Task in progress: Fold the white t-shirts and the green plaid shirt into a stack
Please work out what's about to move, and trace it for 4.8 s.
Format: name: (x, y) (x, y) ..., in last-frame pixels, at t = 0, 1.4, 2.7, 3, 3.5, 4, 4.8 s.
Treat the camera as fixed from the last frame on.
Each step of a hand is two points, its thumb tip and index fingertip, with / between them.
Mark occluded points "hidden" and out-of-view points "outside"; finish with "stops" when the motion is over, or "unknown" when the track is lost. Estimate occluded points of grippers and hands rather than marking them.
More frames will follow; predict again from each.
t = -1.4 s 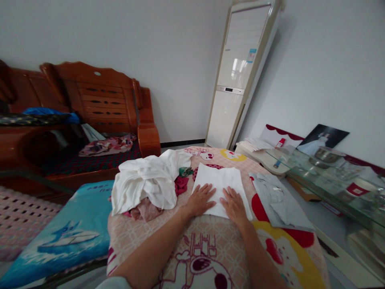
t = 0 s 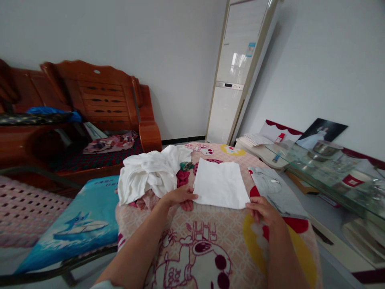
left hand: (201, 198)/(195, 201) (229, 195)/(237, 183) (239, 201)/(241, 198) (239, 199)/(239, 199) (240, 198)/(241, 199) (238, 198)/(241, 197) (237, 197)/(239, 193)
right hand: (245, 205)/(250, 210) (245, 193)/(247, 206) (245, 198)/(239, 198) (244, 200)/(242, 201) (244, 199)/(240, 198) (245, 200)/(245, 202) (247, 202)/(247, 206)

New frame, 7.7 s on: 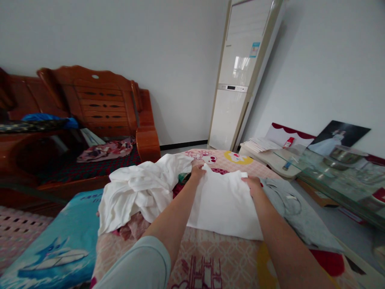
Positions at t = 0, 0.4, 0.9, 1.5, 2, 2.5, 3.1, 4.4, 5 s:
white t-shirt: (224, 204) (226, 204) (224, 214) (227, 215) stops
left hand: (207, 171)/(206, 167) (202, 179)/(203, 174) (190, 208)/(197, 211) (200, 200)/(206, 195) (220, 219)/(227, 208) (218, 220)/(229, 211) (241, 247)/(249, 226) (202, 200)/(206, 189) (211, 207)/(216, 200)
right hand: (241, 176)/(243, 176) (254, 190)/(253, 186) (255, 220)/(251, 217) (265, 212)/(260, 207) (257, 209)/(257, 202) (256, 204)/(253, 197) (254, 205)/(252, 197) (263, 215)/(258, 210) (258, 231)/(252, 225)

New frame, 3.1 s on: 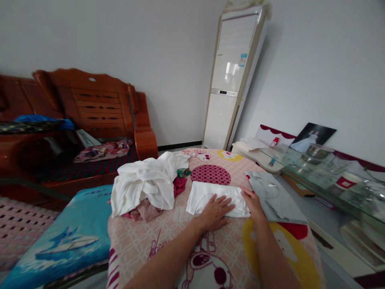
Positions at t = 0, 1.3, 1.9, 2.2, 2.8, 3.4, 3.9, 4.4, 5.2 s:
left hand: (230, 224)/(237, 207) (198, 190)/(201, 180) (206, 195)/(210, 190) (206, 195)/(210, 190) (207, 196)/(210, 190) (199, 193)/(202, 185) (194, 191)/(194, 182) stops
right hand: (242, 192)/(240, 186) (248, 199)/(245, 196) (244, 211)/(239, 207) (250, 211)/(246, 212) (242, 208)/(237, 203) stops

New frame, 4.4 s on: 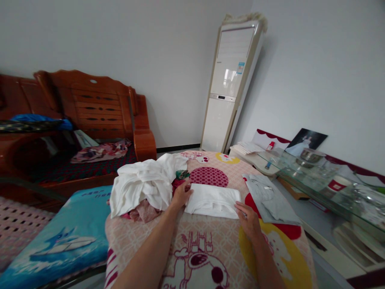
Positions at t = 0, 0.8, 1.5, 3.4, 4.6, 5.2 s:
white t-shirt: (214, 201) (212, 201) (213, 200) hidden (266, 198) (266, 196)

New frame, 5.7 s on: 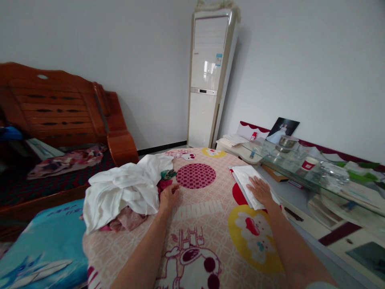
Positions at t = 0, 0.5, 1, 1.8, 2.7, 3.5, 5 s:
left hand: (177, 190)/(180, 185) (177, 191)/(180, 185) (178, 191)/(180, 185) (178, 191)/(181, 186) (179, 191)/(181, 186) (173, 187)/(175, 183) (148, 187)/(153, 181)

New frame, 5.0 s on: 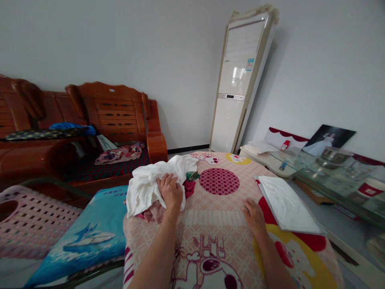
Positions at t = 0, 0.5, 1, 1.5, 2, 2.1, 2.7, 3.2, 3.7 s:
white t-shirt: (161, 181) (168, 179) (184, 187) (202, 188) (213, 192) (213, 192) (214, 192) stops
left hand: (176, 184)/(180, 180) (199, 182)/(204, 182) (229, 202)/(233, 202) (217, 199)/(225, 193) (194, 191)/(202, 183) (193, 190)/(200, 183) (194, 202)/(203, 194) (200, 192)/(203, 192) (205, 188)/(209, 192)
right hand: (244, 207)/(241, 201) (240, 207)/(240, 200) (224, 211)/(220, 214) (250, 202)/(247, 205) (263, 206)/(262, 207) (263, 206)/(262, 207) (263, 205)/(262, 208) (263, 204)/(261, 207) (264, 204)/(259, 205)

